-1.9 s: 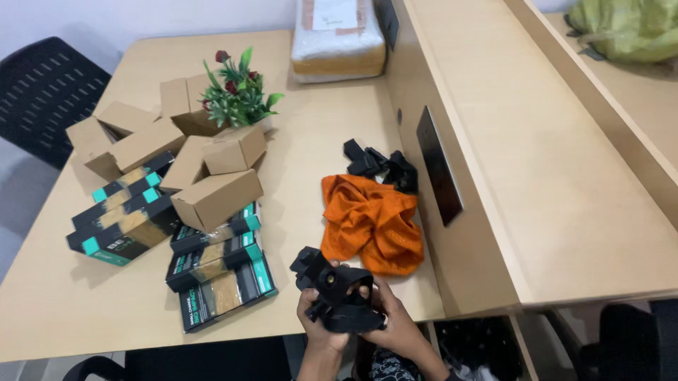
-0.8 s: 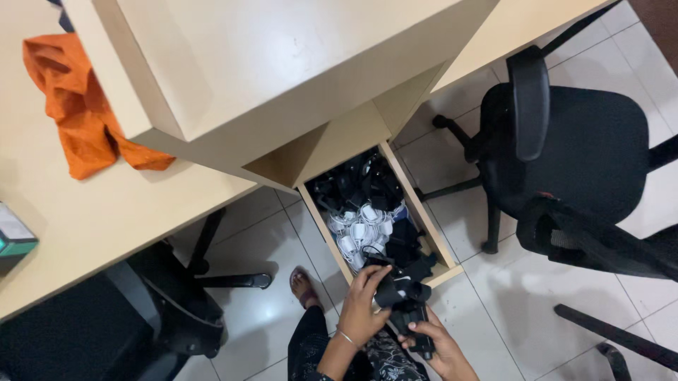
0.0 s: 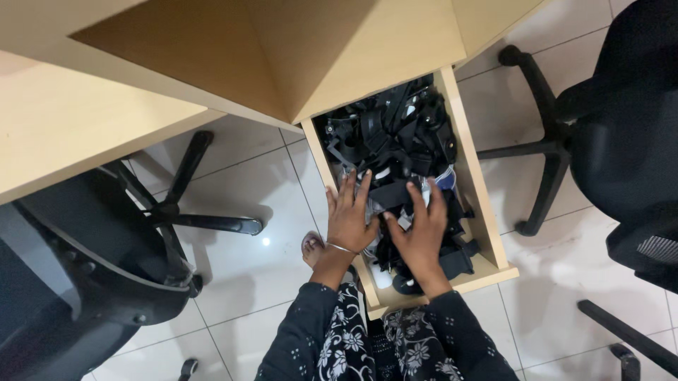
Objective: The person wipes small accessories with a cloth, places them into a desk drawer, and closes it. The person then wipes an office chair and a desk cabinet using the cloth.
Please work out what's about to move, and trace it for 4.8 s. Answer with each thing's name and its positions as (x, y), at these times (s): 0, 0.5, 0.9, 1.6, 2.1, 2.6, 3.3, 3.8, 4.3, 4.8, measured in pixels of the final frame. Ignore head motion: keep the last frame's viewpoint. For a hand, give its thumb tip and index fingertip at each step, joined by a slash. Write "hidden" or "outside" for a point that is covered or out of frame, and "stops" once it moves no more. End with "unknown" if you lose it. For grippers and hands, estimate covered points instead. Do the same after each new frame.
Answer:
black head strap with phone clamp: (389, 193) (392, 184) (406, 180) hidden hidden hidden hidden hidden hidden hidden
left hand: (376, 219)/(366, 171) (379, 232)/(359, 177) (372, 244)/(374, 198) (375, 254)/(374, 209) (387, 212)/(351, 152) (372, 206)/(353, 139) (377, 210)/(349, 144) (289, 326)/(255, 263) unknown
right hand: (388, 216)/(412, 183) (398, 201)/(397, 170) (418, 200)/(416, 172) (381, 128)/(364, 100) (365, 145)/(361, 114) (374, 177)/(368, 137) (381, 190)/(393, 157) (303, 297)/(308, 269) outside outside

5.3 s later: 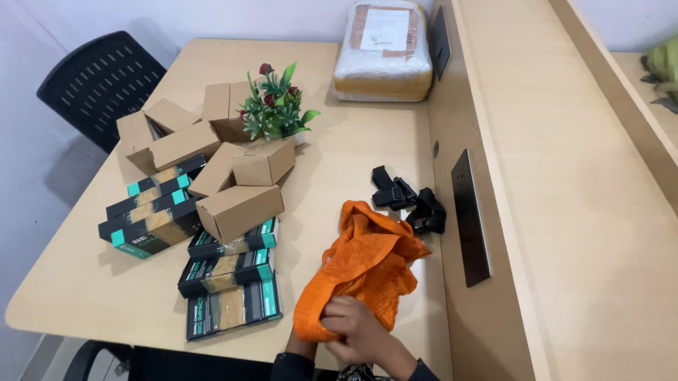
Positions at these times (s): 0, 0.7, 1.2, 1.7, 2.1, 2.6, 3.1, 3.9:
orange cloth: (362, 265) (343, 271) (367, 215) (365, 217) (377, 219) (388, 249) (393, 234) (380, 253)
black elastic head strap mount: (390, 189) (390, 189) (390, 189) (390, 189) (390, 189) (391, 197) (378, 200) (369, 213)
left hand: (333, 265)/(338, 259) (321, 267)/(339, 262) (367, 248)/(352, 181) (338, 226)/(345, 212) (380, 233)/(385, 216) (394, 209)/(399, 187) (383, 192)/(379, 175) (345, 193)/(347, 187)
right hand: (332, 340)/(338, 326) (343, 265)/(333, 238) (398, 214)/(391, 209) (386, 247)/(401, 208) (390, 237)/(395, 211) (420, 259)/(415, 254) (422, 239)/(415, 235) (394, 240)/(377, 238)

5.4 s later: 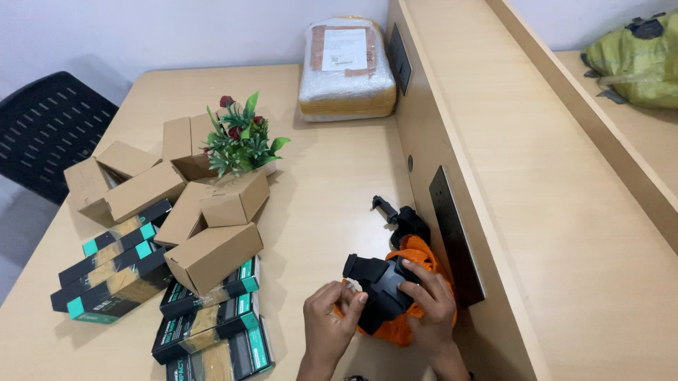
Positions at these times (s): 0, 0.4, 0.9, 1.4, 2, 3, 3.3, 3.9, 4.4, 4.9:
orange cloth: (415, 286) (398, 286) (387, 304) (360, 286) (345, 290) (366, 285) (340, 280) (364, 300) (363, 287) (361, 293)
black elastic head strap mount: (380, 289) (367, 313) (336, 279) (333, 267) (314, 255) (307, 262) (322, 254) (328, 269) (298, 258) (267, 262)
left hand: (366, 293)/(351, 310) (370, 291)/(361, 294) (337, 283)/(321, 255) (341, 282)/(345, 262) (313, 277)/(328, 259) (314, 269)/(320, 257) (335, 286)/(329, 264) (344, 281)/(346, 281) (301, 255)/(294, 238) (267, 257)/(263, 240)
right hand: (403, 299)/(401, 285) (398, 302)/(406, 265) (407, 292)/(403, 274) (356, 279)/(357, 256) (324, 284)/(334, 243) (395, 257)/(387, 258) (347, 275)/(347, 241) (388, 242)/(378, 241) (385, 246)/(380, 244) (336, 304)/(332, 281)

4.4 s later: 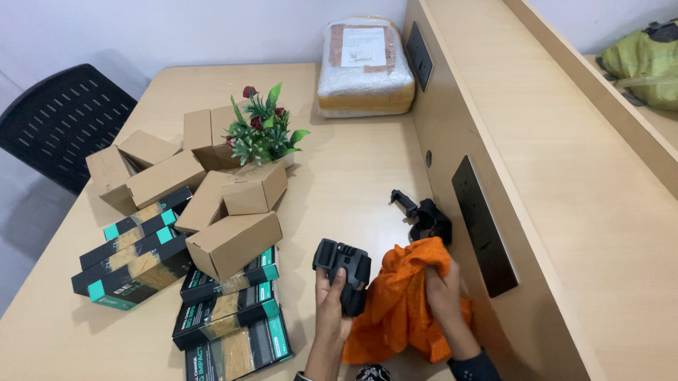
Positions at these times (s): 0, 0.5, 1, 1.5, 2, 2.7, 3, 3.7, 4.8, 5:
orange cloth: (403, 302) (396, 308) (393, 304) (395, 323) (413, 298) (409, 294) (389, 313) (401, 324) (399, 294) (393, 298)
black elastic head strap mount: (343, 271) (315, 276) (338, 282) (355, 270) (366, 274) (357, 273) (335, 273) (374, 281) (357, 271) (366, 280)
left hand: (342, 268)/(331, 250) (308, 270)/(301, 252) (316, 271)/(325, 254) (366, 281)/(352, 260) (332, 276)/(350, 252) (332, 288)/(342, 255) (314, 285)/(318, 250) (357, 283)/(339, 252) (369, 285)/(372, 272) (375, 290)/(387, 282)
right hand: (425, 260)/(419, 257) (371, 319)/(366, 295) (410, 268)/(401, 260) (387, 284)/(380, 268) (362, 325)/(352, 303) (373, 325)/(354, 308) (420, 305)/(411, 283) (399, 263)/(398, 261) (366, 291)/(368, 255) (378, 268)/(380, 246)

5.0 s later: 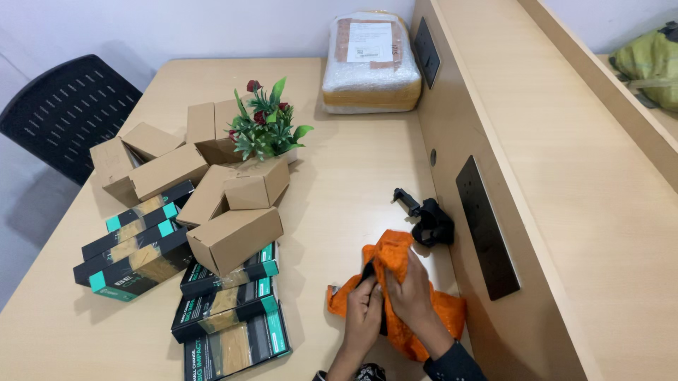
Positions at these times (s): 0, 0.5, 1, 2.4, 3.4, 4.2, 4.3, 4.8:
orange cloth: (397, 294) (419, 310) (408, 311) (414, 310) (399, 292) (425, 306) stops
black elastic head strap mount: (370, 275) (380, 283) (375, 285) (360, 278) (339, 275) (403, 331) (412, 354) outside
left hand: (379, 286)/(391, 278) (369, 276)/(381, 276) (365, 275)/(360, 257) (321, 243)/(332, 258) (296, 241)/(307, 258) (379, 289)/(390, 281) (401, 321)/(405, 308) outside
right hand: (382, 264)/(385, 242) (427, 230)/(420, 234) (403, 285)/(398, 263) (430, 294)/(431, 281) (403, 287)/(396, 250) (414, 361)/(410, 343) (431, 379)/(423, 362) outside

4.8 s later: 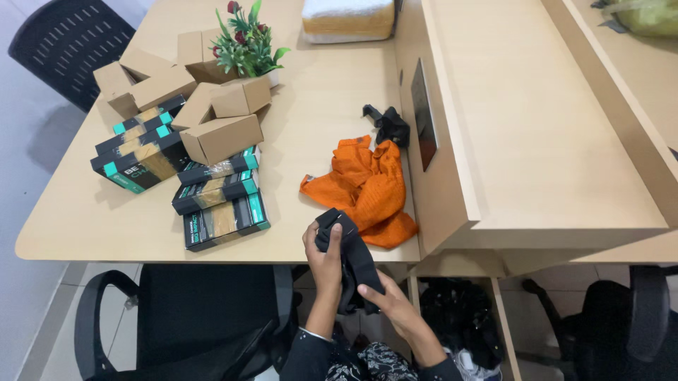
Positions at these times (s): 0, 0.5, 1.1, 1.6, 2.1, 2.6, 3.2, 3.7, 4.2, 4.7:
orange cloth: (363, 190) (363, 190) (363, 190) (363, 190) (363, 190) (363, 190) (363, 190) (363, 190) (363, 190) (359, 169)
black elastic head strap mount: (349, 259) (371, 340) outside (441, 345) (439, 320) (435, 319) hidden hidden hidden hidden
left hand: (339, 227)/(331, 222) (357, 301)/(348, 290) outside (424, 328)/(425, 317) (434, 366)/(448, 330) (430, 365)/(436, 327) (425, 380)/(428, 342) (363, 327)/(366, 310) (358, 244)/(352, 230) (353, 156)/(351, 151)
right hand: (359, 285)/(356, 268) outside/(367, 372) outside (440, 367)/(447, 363) (432, 369)/(446, 343) (418, 368)/(437, 341) outside/(434, 365) (366, 331)/(369, 314) (375, 239)/(377, 231) (391, 159)/(384, 170)

